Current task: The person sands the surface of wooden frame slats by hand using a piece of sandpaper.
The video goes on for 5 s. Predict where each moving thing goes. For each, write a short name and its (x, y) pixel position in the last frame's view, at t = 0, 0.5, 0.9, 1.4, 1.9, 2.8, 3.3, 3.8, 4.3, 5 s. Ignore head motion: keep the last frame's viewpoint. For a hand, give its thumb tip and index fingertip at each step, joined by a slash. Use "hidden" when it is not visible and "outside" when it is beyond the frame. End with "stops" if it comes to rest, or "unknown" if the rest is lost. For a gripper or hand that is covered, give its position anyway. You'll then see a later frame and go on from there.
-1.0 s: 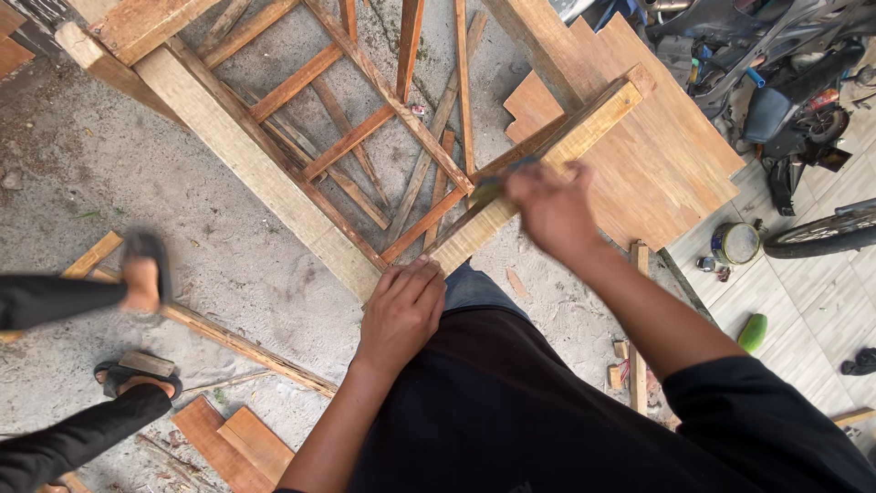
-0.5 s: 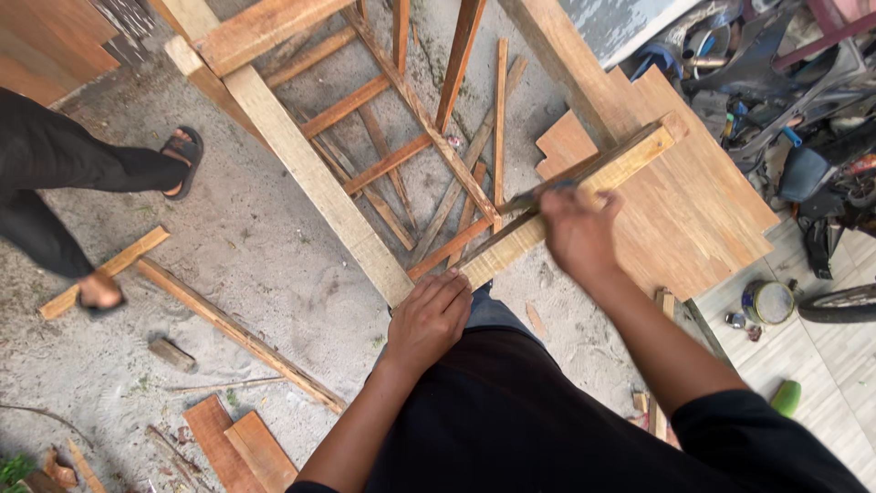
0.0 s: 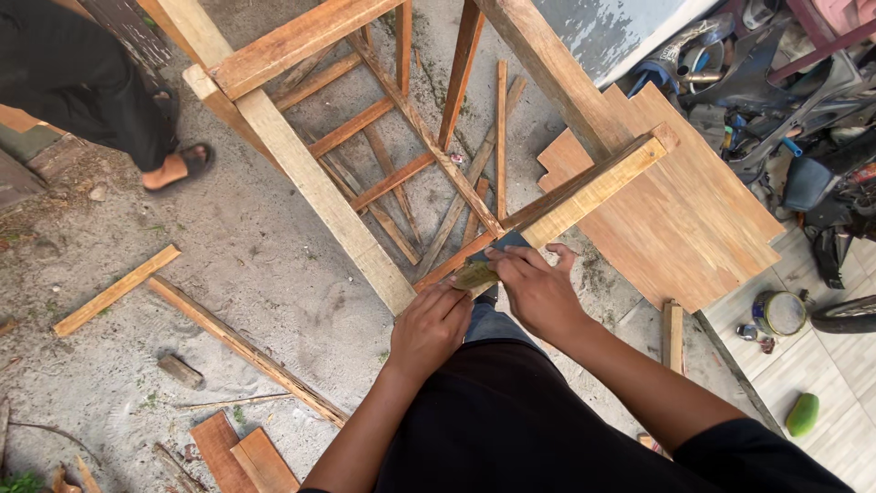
gray and olive sandpaper piece: (490, 263) (530, 223) (536, 212) (558, 202) (493, 275) (554, 223) (653, 137) (648, 143) (584, 131) (546, 86)
left hand: (469, 304)/(468, 294) (468, 304)/(466, 296) (469, 303)/(467, 297) (464, 308)/(464, 297) (459, 312)/(465, 296) (488, 305)/(475, 278) (621, 224)/(606, 196) (641, 190)/(627, 167) (649, 160)/(619, 157) (625, 127)/(602, 143)
right hand: (534, 250)/(509, 247) (548, 240)/(516, 232) (542, 231)/(525, 229) (562, 235)/(531, 226) (533, 257)/(522, 257) (588, 222)/(574, 208) (663, 160)/(654, 152) (663, 145)/(654, 143) (607, 119)/(597, 123) (564, 81)/(553, 99)

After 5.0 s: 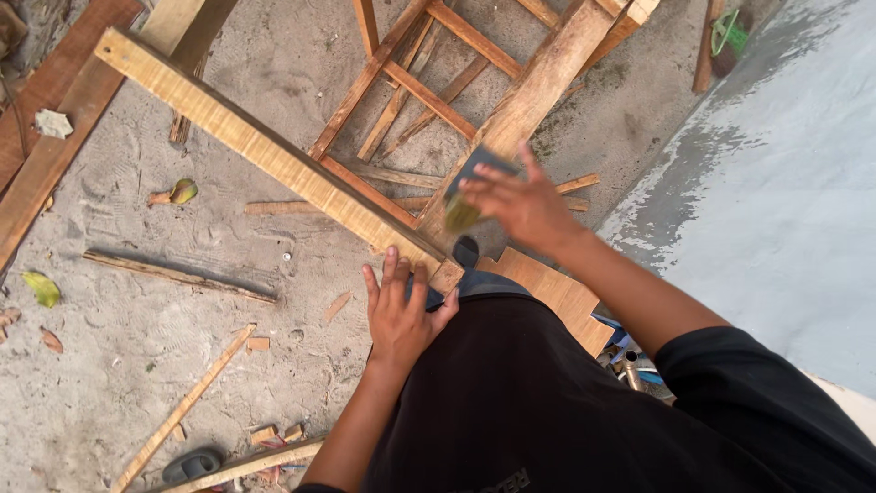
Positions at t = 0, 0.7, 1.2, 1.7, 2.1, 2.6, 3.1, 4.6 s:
gray and olive sandpaper piece: (475, 189) (481, 152) (447, 200) (473, 176) (477, 184) (504, 150) (532, 106) (481, 119)
left hand: (451, 289)/(419, 266) (456, 284)/(423, 263) (457, 271)/(418, 257) (459, 269)/(415, 259) (458, 269)/(415, 261) (456, 271)/(414, 263) (455, 271)/(413, 264) (461, 254)/(417, 245)
right hand: (490, 208)/(462, 202) (484, 183)/(467, 180) (477, 183)/(460, 183) (501, 156)/(481, 152) (505, 163)/(492, 163) (524, 140)/(515, 144) (543, 118)/(529, 121) (492, 136)/(479, 137)

